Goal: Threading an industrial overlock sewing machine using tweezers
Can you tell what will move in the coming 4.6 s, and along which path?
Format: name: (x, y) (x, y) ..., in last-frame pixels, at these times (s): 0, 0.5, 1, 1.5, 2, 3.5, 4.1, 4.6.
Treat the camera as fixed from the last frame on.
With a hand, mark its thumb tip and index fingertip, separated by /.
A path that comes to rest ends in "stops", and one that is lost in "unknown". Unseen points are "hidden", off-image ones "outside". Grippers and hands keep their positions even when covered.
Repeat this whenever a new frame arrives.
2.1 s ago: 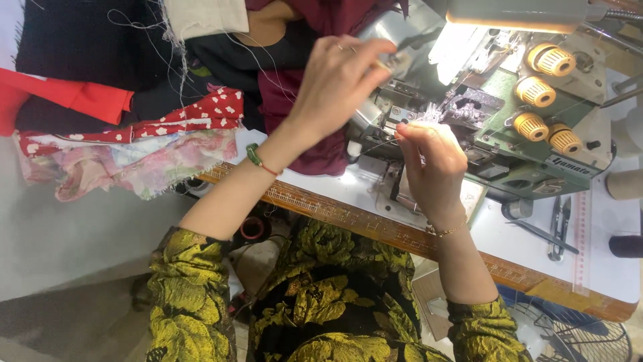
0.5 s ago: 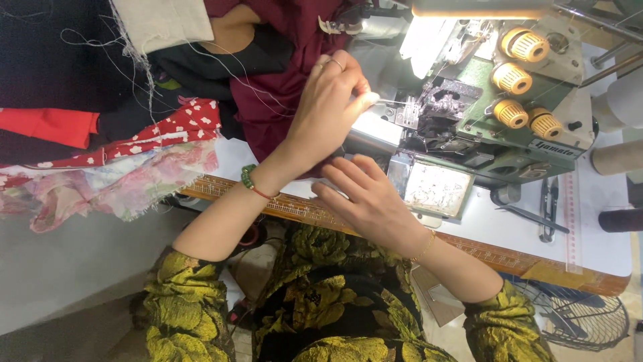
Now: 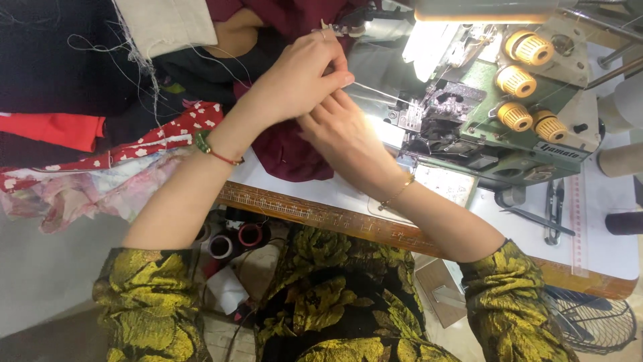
metal presser foot arm: (342, 30) (342, 30) (350, 25) (353, 58) (408, 110) (421, 111) stops
shiny swing-out cloth plate: (380, 101) (377, 95) (375, 94) (392, 113) (391, 132) (381, 105) stops
hinged machine front cover: (442, 187) (442, 187) (442, 187) (442, 187) (442, 187) (440, 187) (455, 177) (458, 148)
loose white thread strands: (354, 82) (350, 81) (277, 102) stops
left hand: (351, 75)/(335, 82) (342, 71)/(331, 73) (316, 26)/(326, 31) (351, 63)/(341, 57) (393, 123)/(383, 116) (357, 90)/(350, 77) (370, 186)/(371, 182) (350, 180)/(353, 175)
right hand: (309, 127)/(298, 114) (331, 134)/(312, 136) (328, 161)/(323, 144) (304, 155)/(317, 109) (309, 205)/(307, 176) (415, 175)/(431, 158) (418, 185)/(446, 186) (437, 146)/(439, 143)

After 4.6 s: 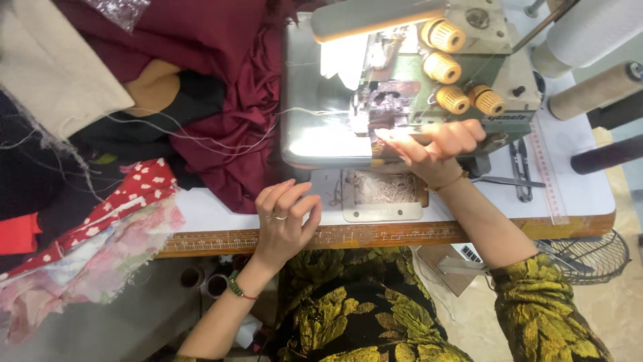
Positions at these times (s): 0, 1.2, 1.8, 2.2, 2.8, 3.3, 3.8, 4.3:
hinged machine front cover: (412, 141) hidden (443, 153) stops
loose white thread strands: (211, 144) (211, 144) (211, 144) (211, 144) (213, 137) (242, 183) (309, 189) (291, 202)
left hand: (316, 200)/(317, 196) (325, 179)/(312, 172) (325, 182)/(314, 169) (323, 194)/(319, 188) (87, 136)/(78, 134) (243, 200)/(250, 199) (341, 210)/(347, 220) (317, 219)/(321, 214)
right hand: (394, 140)/(393, 139) (321, 318)/(311, 313) (330, 319)/(316, 305) (325, 317)/(315, 306) (328, 309)/(320, 300) (332, 307)/(324, 298) (386, 305)/(372, 291) (547, 163)/(552, 164)

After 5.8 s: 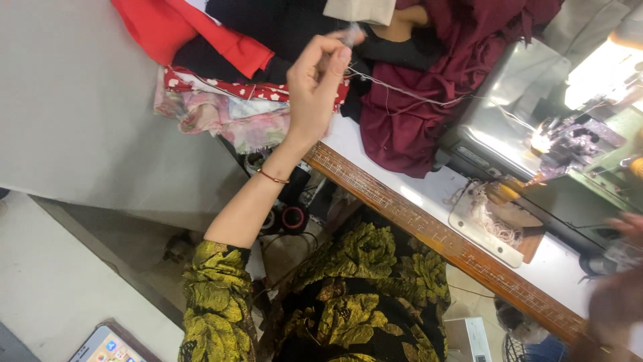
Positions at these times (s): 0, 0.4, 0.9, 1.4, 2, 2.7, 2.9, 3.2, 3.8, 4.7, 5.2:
black thread snips: hidden (386, 49) (396, 56) (456, 237) (456, 203) (622, 261) outside (539, 247) (530, 233) (552, 240) (598, 257)
loose white thread strands: (352, 45) (341, 55) (342, 67) (460, 93) (375, 100) (561, 211) (629, 222) (512, 201) (491, 215) (498, 222) (499, 224)
left hand: (346, 51)/(349, 59) (333, 55)/(340, 62) (329, 62)/(336, 69) (442, 111)/(465, 94) (391, 96)/(388, 105) (515, 218)/(520, 203) (472, 191)/(478, 184) (445, 195)/(446, 189) (443, 200)/(443, 190) (482, 212)/(480, 201) (483, 217)/(498, 207)
right hand: outside/(628, 222) (378, 65)/(407, 56) (386, 66)/(411, 70) (443, 246)/(447, 232) (439, 210)/(445, 195) (591, 223)/(600, 227) outside (524, 232)/(519, 200) (531, 242)/(525, 219) (521, 240)/(546, 219) (555, 238)/(563, 238)

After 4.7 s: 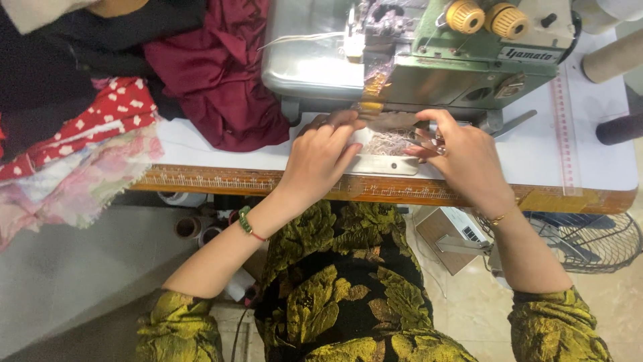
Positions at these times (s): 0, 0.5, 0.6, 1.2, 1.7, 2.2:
black thread snips: (430, 139) (471, 135) (476, 132) (515, 144) (566, 144) (548, 98)
left hand: (357, 148)/(350, 138) (360, 153)/(367, 136) (359, 153)/(365, 135) (354, 152)/(360, 139) (361, 146)/(369, 132) (330, 137)/(332, 126)
right hand: (406, 153)/(418, 119) (432, 135)/(438, 131) (434, 131)/(439, 128) (475, 132)/(475, 125) (544, 124)/(543, 134) (534, 103)/(552, 91)

